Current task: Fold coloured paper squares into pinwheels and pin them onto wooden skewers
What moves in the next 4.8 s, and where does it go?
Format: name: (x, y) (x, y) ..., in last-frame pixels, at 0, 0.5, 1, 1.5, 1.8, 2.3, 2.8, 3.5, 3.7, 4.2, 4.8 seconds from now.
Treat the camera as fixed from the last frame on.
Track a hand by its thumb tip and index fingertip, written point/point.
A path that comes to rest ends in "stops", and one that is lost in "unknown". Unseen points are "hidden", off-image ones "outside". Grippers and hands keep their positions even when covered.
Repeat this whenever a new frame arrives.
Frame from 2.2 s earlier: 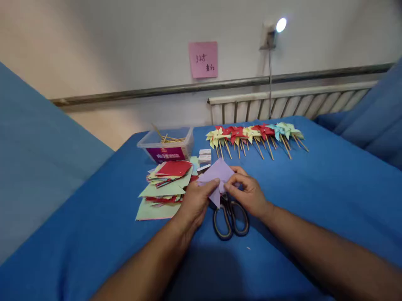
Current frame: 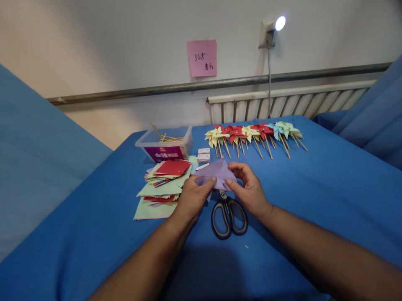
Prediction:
purple paper pinwheel: (217, 176) (219, 193) (224, 196) (228, 180) (225, 178) (222, 181) (212, 176) (216, 177) stops
left hand: (218, 178)/(218, 177) (223, 197)/(224, 182) (224, 200)/(223, 174) (226, 183)/(226, 177) (219, 178)/(221, 178) (225, 184)/(225, 184) (213, 177)/(215, 175) (221, 182)/(222, 177) (223, 183)/(222, 176) (224, 183)/(223, 182) (224, 184)/(221, 187)
right hand: (227, 181)/(229, 169) (227, 183)/(227, 169) (223, 199)/(221, 183) (227, 178)/(230, 169) (229, 177)/(232, 169) (225, 181)/(228, 173) (230, 188)/(226, 170) (228, 184)/(229, 189) stops

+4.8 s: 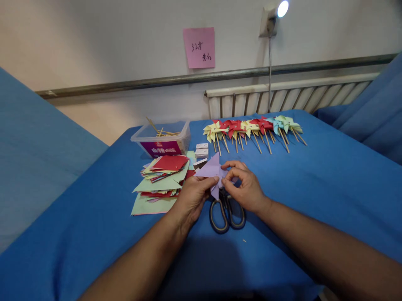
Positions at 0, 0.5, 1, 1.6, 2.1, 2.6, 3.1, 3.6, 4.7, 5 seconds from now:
purple paper pinwheel: (214, 172) (213, 172) (214, 171) (221, 180) (223, 191) (224, 172) (220, 176) (212, 173) stops
left hand: (221, 179)/(219, 182) (221, 178)/(217, 185) (222, 178)/(216, 185) (222, 184)/(216, 186) (223, 195)/(222, 198) (221, 177)/(219, 178) (221, 179)/(219, 177) (212, 172)/(212, 164) (218, 175)/(216, 174) (216, 175)/(213, 173)
right hand: (224, 181)/(226, 185) (224, 182)/(226, 186) (224, 182)/(226, 186) (232, 167)/(234, 157) (221, 194)/(221, 190) (224, 170)/(223, 170) (221, 175)/(221, 174) (223, 190)/(213, 177) (228, 177)/(228, 181) (222, 183)/(223, 185)

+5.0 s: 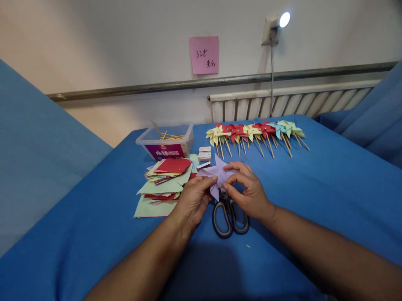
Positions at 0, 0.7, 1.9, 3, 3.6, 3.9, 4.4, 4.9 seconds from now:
purple paper pinwheel: (218, 175) (219, 177) (219, 179) (228, 196) (227, 180) (227, 180) (224, 181) (215, 176)
left hand: (220, 178)/(218, 176) (224, 181)/(219, 185) (226, 181)/(219, 185) (228, 195)/(224, 195) (225, 181)/(223, 176) (226, 181)/(226, 180) (223, 180)/(224, 178) (215, 175)/(216, 168)
right hand: (227, 186)/(227, 188) (227, 184)/(230, 188) (228, 183)/(230, 188) (229, 183)/(228, 175) (228, 176)/(232, 172) (228, 175)/(233, 170) (229, 176)/(231, 168) (226, 193)/(220, 185)

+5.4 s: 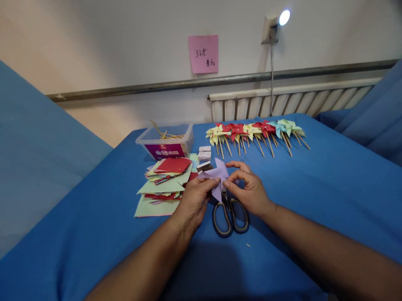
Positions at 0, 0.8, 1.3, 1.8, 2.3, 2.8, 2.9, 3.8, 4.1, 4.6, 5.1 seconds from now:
purple paper pinwheel: (218, 176) (218, 176) (219, 175) (219, 177) (222, 181) (226, 177) (227, 177) (229, 172) (229, 173) (229, 175) (241, 185)
left hand: (222, 180)/(222, 176) (222, 180)/(221, 181) (224, 180)/(221, 180) (223, 181)/(222, 180) (226, 184)/(222, 185) (227, 182)/(223, 184) (229, 180)/(225, 182) (232, 173)/(227, 175) (230, 175)/(226, 176) (230, 177)/(226, 178) (239, 185)/(235, 184)
right hand: (226, 183)/(228, 186) (226, 184)/(227, 186) (227, 182)/(228, 186) (227, 179)/(231, 178) (224, 181)/(230, 173) (227, 177)/(230, 170) (228, 175)/(231, 169) (229, 170)/(233, 165) (229, 171)/(233, 166) (229, 174)/(233, 168) (248, 156)/(242, 160)

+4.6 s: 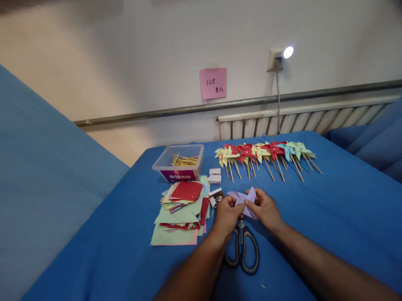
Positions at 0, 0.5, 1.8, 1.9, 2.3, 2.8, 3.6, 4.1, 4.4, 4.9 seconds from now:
purple paper pinwheel: (244, 202) (256, 215) hidden hidden hidden (259, 218) (248, 196) stops
left hand: (245, 205)/(241, 205) (254, 215)/(250, 213) unknown
right hand: (244, 201)/(247, 194) (262, 184)/(256, 187) unknown

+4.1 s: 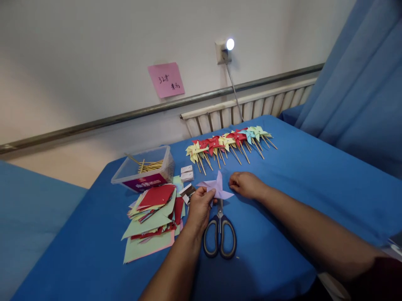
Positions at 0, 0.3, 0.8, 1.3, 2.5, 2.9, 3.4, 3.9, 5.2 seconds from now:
small metal thumbtack: hidden hidden hidden hidden (229, 183) (219, 191) stops
right hand: (233, 187)/(232, 188) (232, 187)/(231, 187) (230, 187)/(231, 189) (230, 188)/(231, 188) (230, 183)/(231, 185) (221, 191)/(222, 194) stops

